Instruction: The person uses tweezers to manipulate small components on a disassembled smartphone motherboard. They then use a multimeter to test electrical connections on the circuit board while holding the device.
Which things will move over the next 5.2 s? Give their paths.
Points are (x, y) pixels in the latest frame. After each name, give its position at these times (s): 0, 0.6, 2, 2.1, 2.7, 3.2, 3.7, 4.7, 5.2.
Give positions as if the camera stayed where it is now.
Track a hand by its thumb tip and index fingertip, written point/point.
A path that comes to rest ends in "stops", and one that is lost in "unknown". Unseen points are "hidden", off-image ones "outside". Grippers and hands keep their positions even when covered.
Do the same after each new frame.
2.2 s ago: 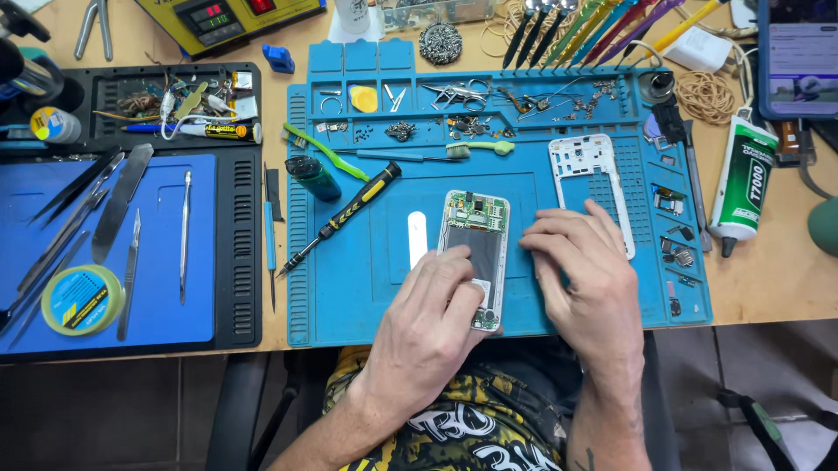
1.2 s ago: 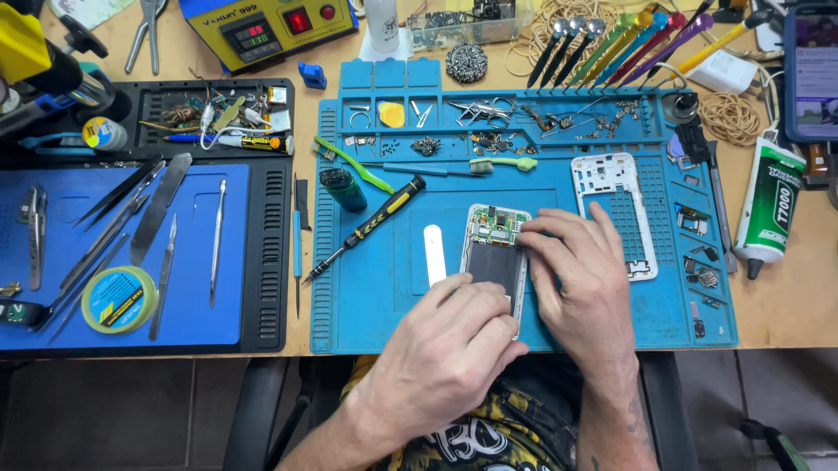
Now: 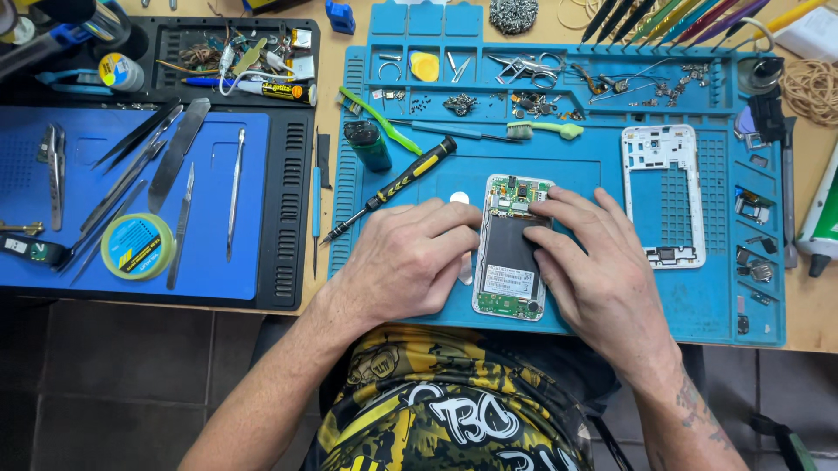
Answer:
opened smartphone with exposed motherboard: (513, 247) (511, 247) (526, 249) (523, 250) (524, 255) (532, 251) (544, 244) (554, 250) (554, 250)
flat rounded metal pry blade: (462, 238) (453, 256) (452, 259) (452, 259) (440, 248) (432, 253) stops
left hand: (460, 246)/(471, 245) (445, 232)/(457, 232) (443, 215)/(453, 221) (442, 214)/(454, 221) (454, 273)/(448, 265) (328, 226)/(337, 235) (279, 194)/(260, 210) (293, 209)/(280, 214) (53, 193)/(82, 205)
right hand: (538, 249)/(530, 234) (539, 252)/(527, 229) (542, 252)/(535, 206) (549, 249)/(531, 208) (509, 302)/(500, 229) (561, 296)/(503, 249) (572, 276)/(505, 252) outside unknown

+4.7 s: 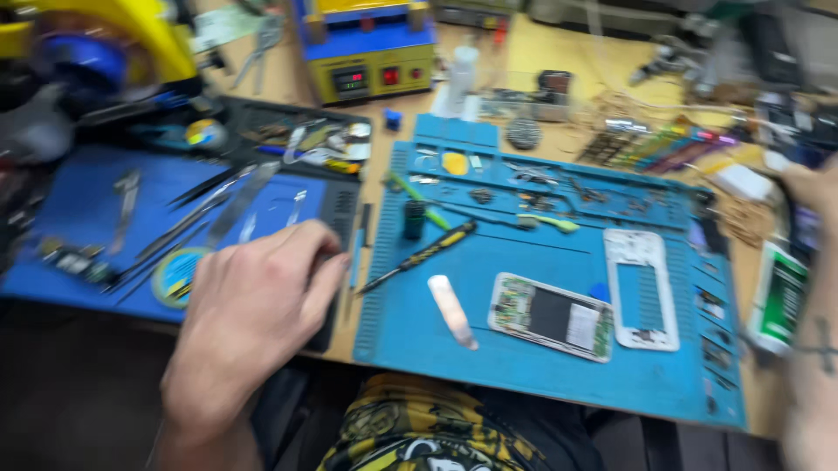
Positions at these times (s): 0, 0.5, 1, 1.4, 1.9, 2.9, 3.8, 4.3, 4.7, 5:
black tweezers: (203, 187) (203, 187) (203, 187) (203, 187) (183, 198) (410, 307) (454, 323) stops
left hand: (340, 259)/(327, 262) (150, 222)/(164, 235) (127, 242)/(155, 242) (163, 235)/(163, 245) (257, 193)/(260, 201) (436, 322)/(433, 304) (472, 331)/(475, 322) stops

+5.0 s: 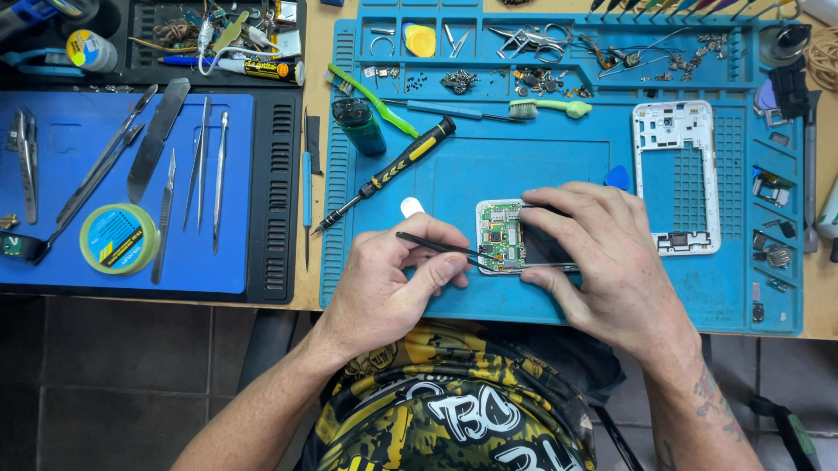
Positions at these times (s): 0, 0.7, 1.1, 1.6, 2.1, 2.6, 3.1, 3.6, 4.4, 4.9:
black tweezers: (446, 247) (444, 245) (442, 245) (443, 247) (443, 251) (442, 272) (457, 255) (451, 261) (480, 284) (470, 294)
left hand: (463, 259)/(467, 251) (460, 255)/(467, 248) (460, 256)/(466, 250) (458, 259)/(466, 254) (458, 261)/(467, 258) (464, 282)/(458, 267) (454, 260)/(454, 255) (459, 262)/(453, 262) (468, 288)/(470, 281) (444, 297)/(459, 293)
right hand: (515, 274)/(522, 215) (515, 272)/(524, 215) (515, 269)/(528, 220) (514, 269)/(527, 222) (513, 268)/(528, 225) (517, 267)/(530, 212) (518, 261)/(538, 198) (517, 267)/(538, 207) (510, 308)/(520, 264) (545, 293)/(560, 311)

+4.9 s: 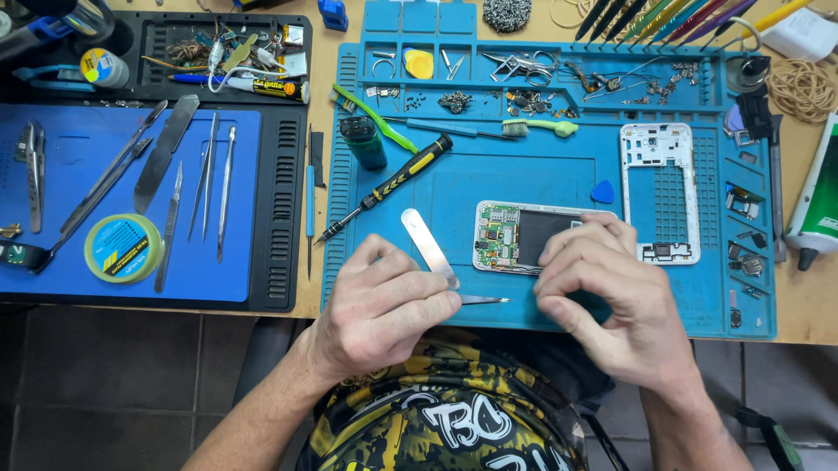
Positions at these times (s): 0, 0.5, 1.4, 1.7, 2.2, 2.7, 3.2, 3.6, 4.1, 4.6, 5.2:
black tweezers: (465, 300) (477, 316) (505, 357) (490, 332) (449, 276) stops
left hand: (441, 302)/(455, 298) (454, 325)/(460, 318) (491, 374)/(491, 372) (463, 341)/(472, 330) (453, 274)/(448, 273) (446, 273)/(441, 271) stops
right hand: (536, 298)/(549, 315) (531, 327)/(531, 321) (589, 312)/(584, 343) (613, 359)/(635, 383) (581, 335)/(595, 278) (518, 280)/(542, 209) (519, 275)/(545, 214) (517, 274)/(543, 217) (516, 279)/(543, 214) (516, 282)/(536, 210) (515, 281)/(531, 217)

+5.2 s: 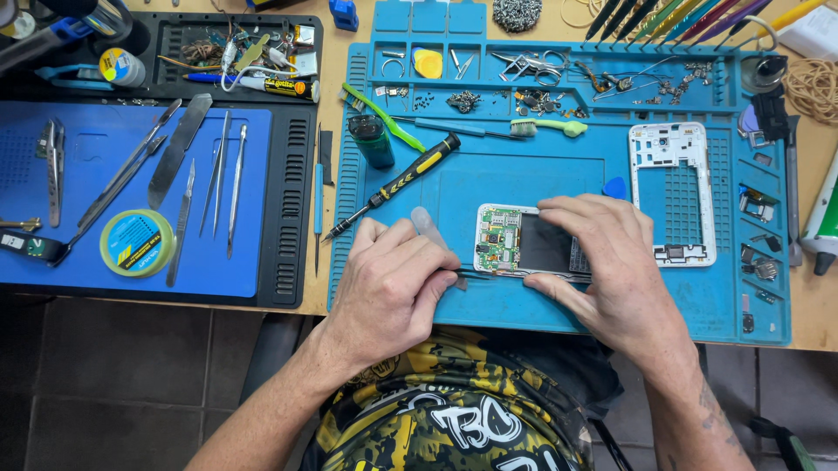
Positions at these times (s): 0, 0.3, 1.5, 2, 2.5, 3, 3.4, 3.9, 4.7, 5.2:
opened smartphone with exposed motherboard: (542, 243) (542, 242) (541, 245) (541, 248) (591, 241) (565, 240) (560, 242) (559, 243) (575, 263) (562, 250)
black tweezers: (465, 273) (462, 274) (453, 271) (464, 276) (433, 269) (516, 214) (504, 211) (500, 213) (472, 259) (466, 255)
left hand: (453, 267)/(450, 273) (457, 272)/(450, 269) (451, 270)/(447, 270) (458, 275)/(453, 272) (440, 278)/(442, 262) (498, 229)/(501, 216) (488, 222)/(493, 214) (490, 223)/(490, 215) (480, 266)/(481, 250) (468, 254)/(463, 255)
right hand: (525, 279)/(543, 215) (525, 280)/(540, 217) (526, 275)/(554, 224) (522, 279)/(565, 205) (619, 234)/(612, 228) (577, 244)/(590, 196) (575, 246)/(592, 197) (575, 247)/(590, 198) (584, 235)/(564, 202) (566, 220)/(536, 197)

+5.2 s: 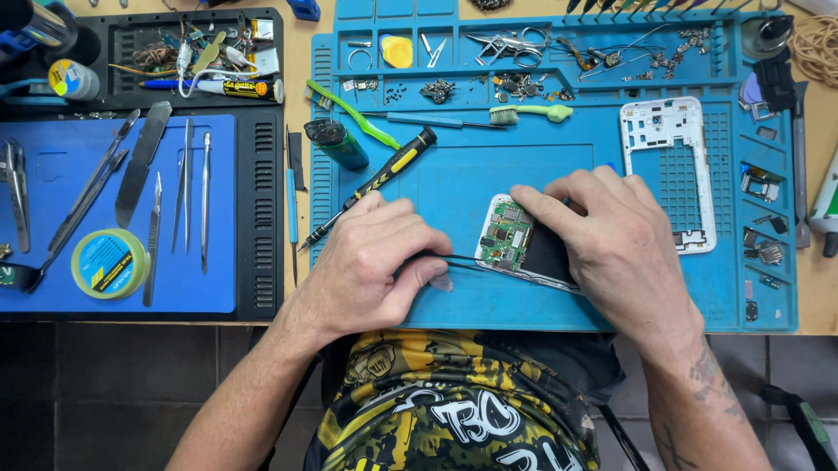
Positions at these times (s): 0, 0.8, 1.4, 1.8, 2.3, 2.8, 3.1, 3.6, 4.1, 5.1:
right hand: (552, 212)/(519, 188) (541, 209)/(523, 192) stops

